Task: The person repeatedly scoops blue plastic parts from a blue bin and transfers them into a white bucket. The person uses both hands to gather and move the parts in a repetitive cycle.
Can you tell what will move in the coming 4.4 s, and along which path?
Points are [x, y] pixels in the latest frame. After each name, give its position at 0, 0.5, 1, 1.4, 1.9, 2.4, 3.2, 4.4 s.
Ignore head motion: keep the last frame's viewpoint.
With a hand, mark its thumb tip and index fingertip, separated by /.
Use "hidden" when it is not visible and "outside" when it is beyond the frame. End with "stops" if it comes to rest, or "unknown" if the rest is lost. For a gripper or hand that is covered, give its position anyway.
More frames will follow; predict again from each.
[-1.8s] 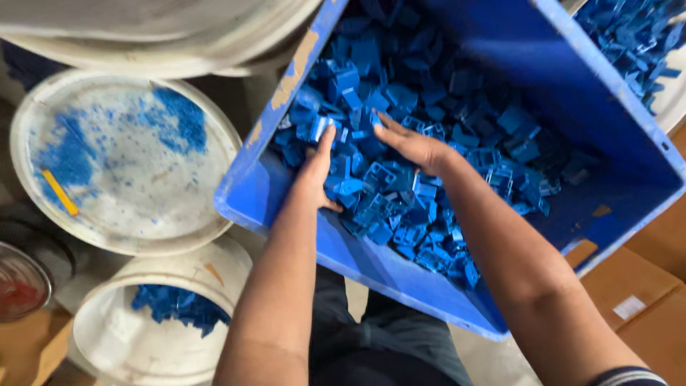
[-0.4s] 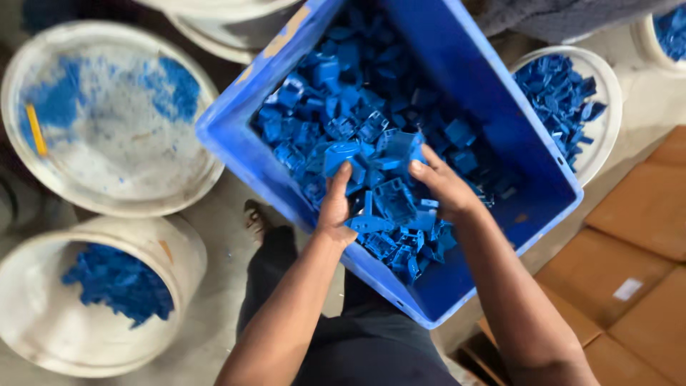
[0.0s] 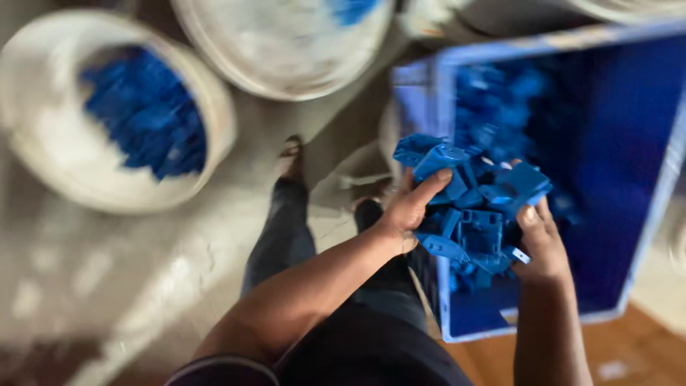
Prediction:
handful of blue plastic parts: [472, 204] [82, 172] hidden hidden hidden hidden hidden hidden
handful of blue plastic parts: hidden hidden hidden hidden hidden [423, 191] [427, 209] [452, 227]
left hand: [440, 177]/[439, 164] [48, 195]/[85, 173] [257, 172]/[253, 165] [467, 173]/[464, 148] [462, 149]/[435, 121] [458, 148]/[430, 130] [449, 174]/[423, 152] [472, 207]/[453, 179]
right hand: [524, 208]/[514, 173] [132, 197]/[121, 151] [466, 224]/[463, 210] [466, 247]/[464, 239] [472, 217]/[437, 214] [462, 200]/[438, 201] [466, 218]/[446, 211] [474, 239]/[459, 223]

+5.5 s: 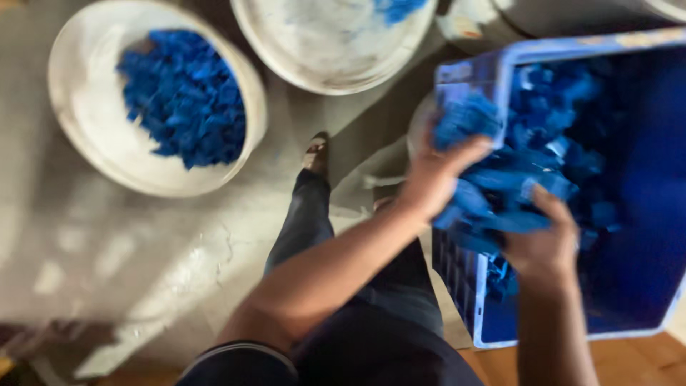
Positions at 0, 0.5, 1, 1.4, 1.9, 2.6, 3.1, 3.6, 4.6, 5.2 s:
handful of blue plastic parts: hidden hidden hidden hidden hidden hidden hidden hidden [505, 203] [513, 220]
left hand: [477, 143]/[457, 111] [106, 158]/[140, 145] [402, 183]/[402, 167] [512, 156]/[485, 150] [515, 159]/[473, 153] [509, 155]/[466, 167] [505, 165]/[460, 172] [512, 164]/[478, 192] [517, 158]/[498, 186] [523, 185]/[509, 192]
right hand: [536, 191]/[501, 169] [232, 189]/[230, 166] [551, 236]/[541, 221] [577, 200]/[582, 195] [584, 150]/[585, 153] [531, 190]/[540, 169] [563, 158]/[557, 160] [537, 172]/[533, 181] [540, 188]/[521, 190] [549, 207]/[520, 188]

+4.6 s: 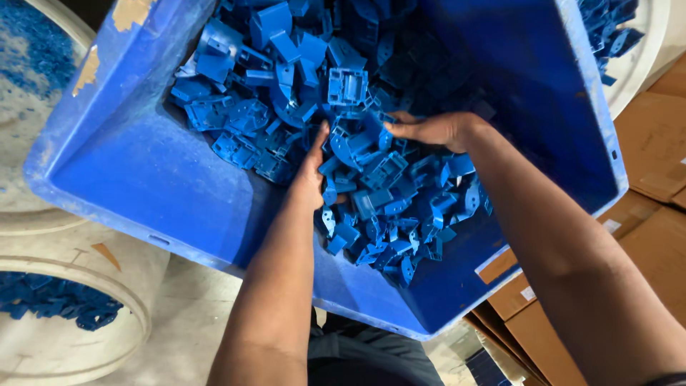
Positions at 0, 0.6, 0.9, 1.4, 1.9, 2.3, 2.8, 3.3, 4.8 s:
handful of blue plastic parts: [367, 161] [378, 186] [367, 194] [388, 194] [435, 219] [243, 292] outside hidden hidden
left hand: [323, 118]/[355, 137] [348, 153]/[359, 148] [316, 159]/[351, 160] [329, 169]/[373, 164] [334, 203]/[403, 190] [99, 355]/[150, 332] outside [148, 335]/[145, 316] [373, 175]/[342, 170]
right hand: [380, 125]/[387, 113] [394, 153]/[372, 127] [376, 157]/[351, 136] [395, 154]/[372, 133] [457, 145]/[432, 147] [236, 204]/[256, 173] outside [252, 321]/[248, 294] [437, 168]/[443, 156]

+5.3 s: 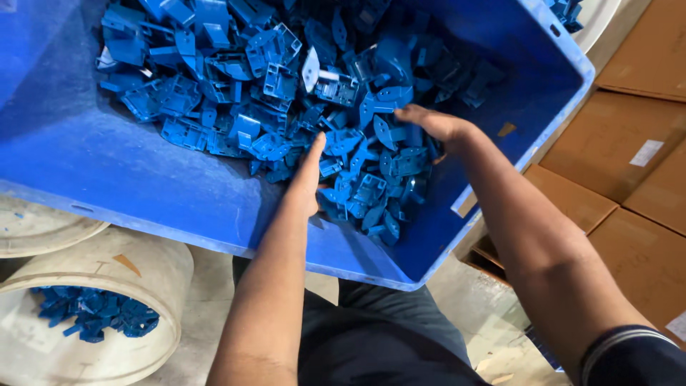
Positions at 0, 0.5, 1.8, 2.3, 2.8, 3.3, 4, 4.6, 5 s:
handful of blue plastic parts: hidden [374, 163] [350, 186] [306, 159] [83, 383] hidden hidden hidden hidden
handful of blue plastic parts: hidden hidden hidden hidden hidden hidden hidden [349, 200] [336, 193]
left hand: [321, 133]/[329, 146] [336, 145]/[314, 144] [336, 159]/[327, 141] [271, 144]/[276, 124] [61, 381]/[75, 348] [119, 352]/[128, 337] [317, 137]/[309, 141] [342, 159]/[326, 141] [335, 158]/[330, 146]
right hand: [395, 112]/[397, 108] [392, 113]/[391, 113] [351, 171]/[338, 147] [288, 157]/[275, 112] outside/[30, 365] [224, 308]/[222, 285] [411, 187]/[402, 186] [384, 184]/[385, 176] [342, 218]/[375, 175]

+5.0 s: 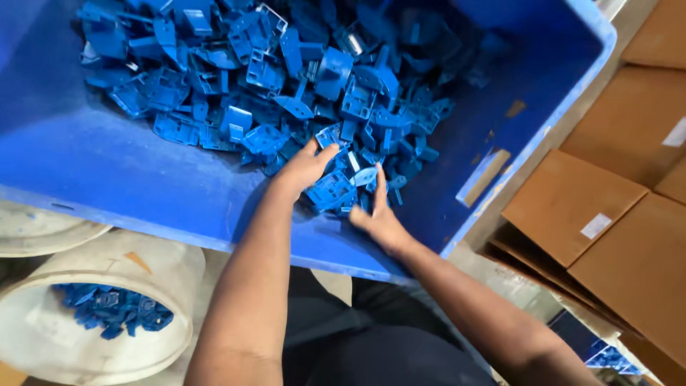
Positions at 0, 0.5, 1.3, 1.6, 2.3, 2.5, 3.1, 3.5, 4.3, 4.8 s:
handful of blue plastic parts: [341, 180] [341, 179] [162, 273] outside hidden hidden hidden hidden hidden hidden
left hand: [339, 144]/[334, 132] [350, 149]/[349, 144] [113, 259]/[154, 203] outside/[47, 385] [177, 299]/[175, 278] [208, 181]/[220, 157] [276, 55]/[244, 52] [304, 61]/[286, 66] [312, 78]/[304, 73] [320, 90]/[316, 70]
right hand: [347, 205]/[381, 160] [342, 208]/[368, 161] [183, 341]/[129, 249] outside [331, 137]/[331, 125] [421, 55]/[418, 62] [387, 53]/[404, 52] [384, 51]/[405, 46] [365, 69]/[376, 50] [361, 53]/[351, 57]

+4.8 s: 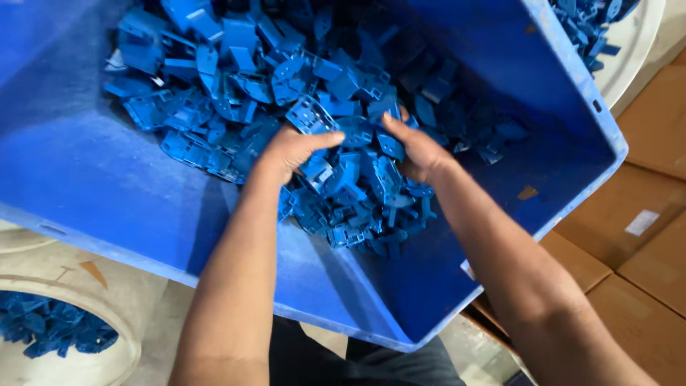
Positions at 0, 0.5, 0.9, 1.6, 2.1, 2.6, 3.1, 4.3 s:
handful of blue plastic parts: [352, 152] [360, 159] [357, 198] outside hidden hidden hidden hidden
left hand: [340, 138]/[337, 117] [359, 182]/[354, 152] [353, 262]/[333, 168] outside [154, 336]/[152, 314] [266, 217]/[241, 180] [292, 157]/[249, 149] [329, 165]/[325, 174]
right hand: [385, 111]/[370, 109] [390, 162]/[383, 120] [397, 227]/[383, 160] outside [280, 239]/[278, 221] [425, 202]/[439, 195] [424, 151]/[429, 147] [390, 167]/[371, 163]

